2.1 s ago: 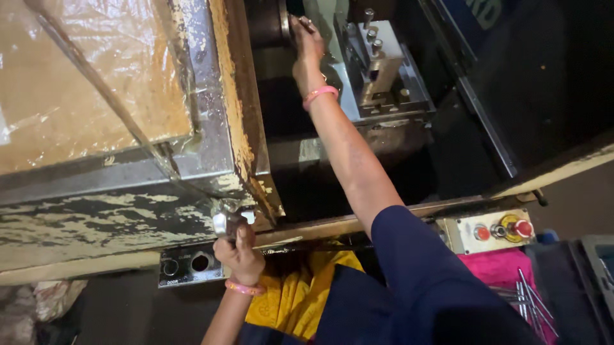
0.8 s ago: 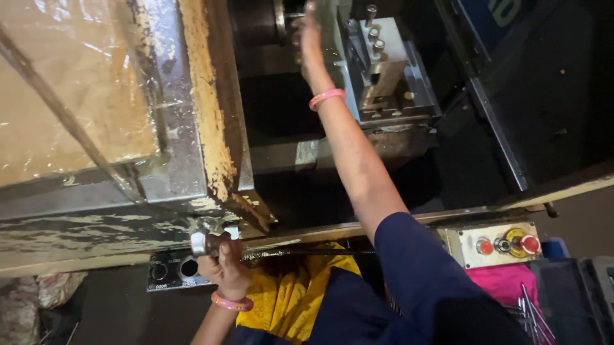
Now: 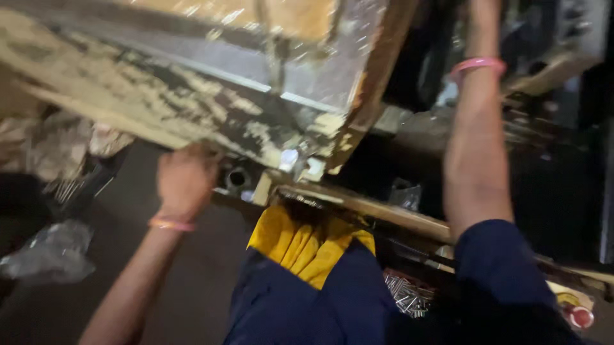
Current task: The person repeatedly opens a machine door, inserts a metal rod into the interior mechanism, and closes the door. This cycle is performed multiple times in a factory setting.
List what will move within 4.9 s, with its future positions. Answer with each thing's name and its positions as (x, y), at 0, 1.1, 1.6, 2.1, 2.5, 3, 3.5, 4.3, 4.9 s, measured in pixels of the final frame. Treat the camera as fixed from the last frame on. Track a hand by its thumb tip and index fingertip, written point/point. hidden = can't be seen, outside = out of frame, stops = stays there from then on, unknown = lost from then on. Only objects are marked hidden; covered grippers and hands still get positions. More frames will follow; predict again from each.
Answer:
sliding machine door with peeling paint: (182, 62) (182, 62) (182, 62) (246, 116) (260, 149) (378, 178) (431, 197) (442, 172) (424, 134)
thin steel rod: hidden hidden hidden (441, 165) (531, 281) hidden hidden hidden hidden
left hand: (214, 166)/(212, 160) (199, 190)/(198, 191) (202, 182)/(188, 171) (276, 192)/(270, 168) (270, 191)/(232, 152) (402, 251)/(396, 198) (554, 324)/(594, 264) (320, 152)/(313, 109) (242, 88)/(200, 45)
right hand: outside outside outside (442, 171)/(434, 169) (527, 287)/(522, 279) outside (491, 341)/(500, 323) (611, 309)/outside outside

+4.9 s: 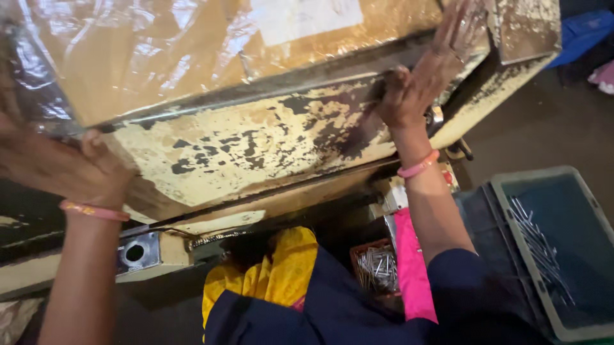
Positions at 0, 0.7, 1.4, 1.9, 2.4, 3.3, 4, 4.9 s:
left hand: (95, 141)/(29, 125) (128, 121)/(31, 73) (149, 134)/(74, 94) (147, 135)/(75, 95) (145, 134)/(78, 95) stops
right hand: (403, 75)/(456, 13) (409, 64)/(462, 2) (411, 68)/(452, 5) (414, 69)/(452, 5) (413, 67)/(449, 6) stops

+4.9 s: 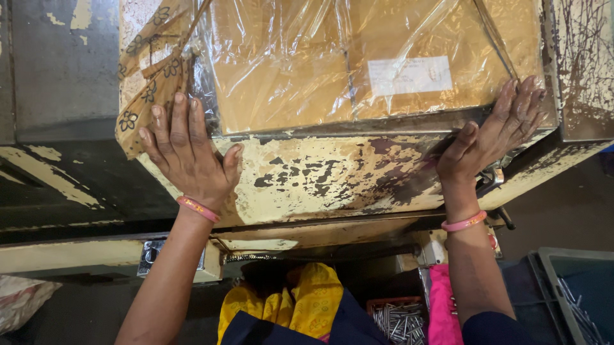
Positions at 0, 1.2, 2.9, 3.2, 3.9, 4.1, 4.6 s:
sliding machine door with peeling paint: (334, 123) (334, 123) (334, 123) (334, 123) (315, 156) (285, 161) (195, 144)
thin steel rod: hidden hidden hidden hidden (455, 245) (455, 236) (334, 189)
right hand: (475, 125)/(509, 81) (468, 128)/(508, 82) (446, 272)/(446, 269) (445, 283)/(443, 277) (463, 241)/(456, 240) (475, 230)/(464, 231) (353, 179)/(342, 179)

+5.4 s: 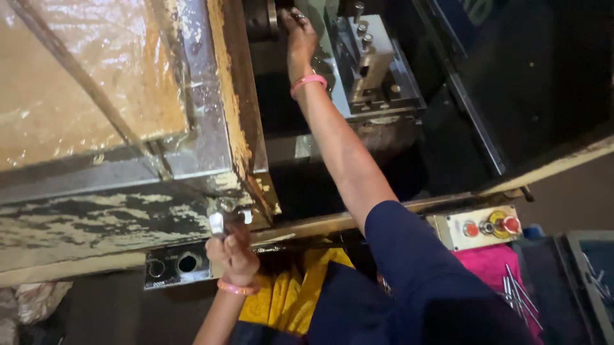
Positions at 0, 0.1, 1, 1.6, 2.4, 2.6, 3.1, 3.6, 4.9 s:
sliding machine door with peeling paint: (101, 153) (98, 158) (99, 157) (98, 162) (88, 171) stops
thin steel rod: hidden hidden (284, 15) (296, 18) (333, 111) (343, 140) (356, 154) (382, 152) (327, 107)
thin steel rod: (298, 17) (298, 16) hidden hidden (330, 138) (333, 155) (321, 136) (335, 144) (324, 99)
left hand: (231, 232)/(230, 237) (228, 242)/(232, 246) (223, 243)/(231, 243) (232, 244)/(231, 231) (333, 170)/(324, 143) (340, 147)/(342, 131) (310, 145)/(309, 132) (321, 149)/(320, 140) (305, 180)/(296, 161)
right hand: (284, 12)/(291, 7) (284, 9)/(291, 2) (291, 16)/(295, 2) (312, 16)/outside (338, 132)/(333, 113) (348, 139)/(343, 119) (367, 142)/(368, 107) (394, 138)/(387, 109) (320, 117)/(323, 114)

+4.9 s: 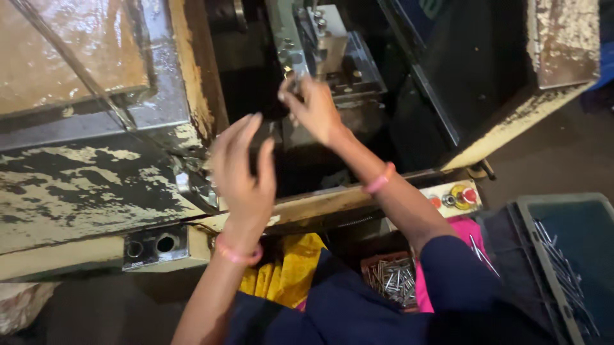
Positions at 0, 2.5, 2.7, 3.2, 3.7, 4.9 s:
sliding machine door with peeling paint: (91, 125) (91, 125) (91, 125) (91, 125) (91, 125) (253, 141)
thin steel rod: (287, 79) hidden hidden hidden (249, 18) hidden
left hand: (268, 144)/(256, 124) (135, 280)/(152, 283) (134, 275)/(155, 278) (143, 276)/(132, 277) (181, 236)/(169, 232) (335, 189)/(308, 156)

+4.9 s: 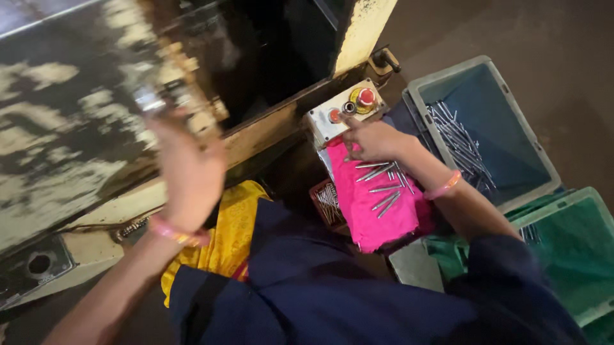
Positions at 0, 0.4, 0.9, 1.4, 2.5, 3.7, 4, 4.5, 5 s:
sliding machine door with peeling paint: (77, 110) (135, 94) (113, 56) stops
left hand: (209, 140)/(163, 111) (336, 95)/(293, 46) outside outside outside outside outside outside outside
right hand: (352, 159)/(351, 147) (351, 166)/(350, 139) (274, 20)/outside outside outside outside outside stops

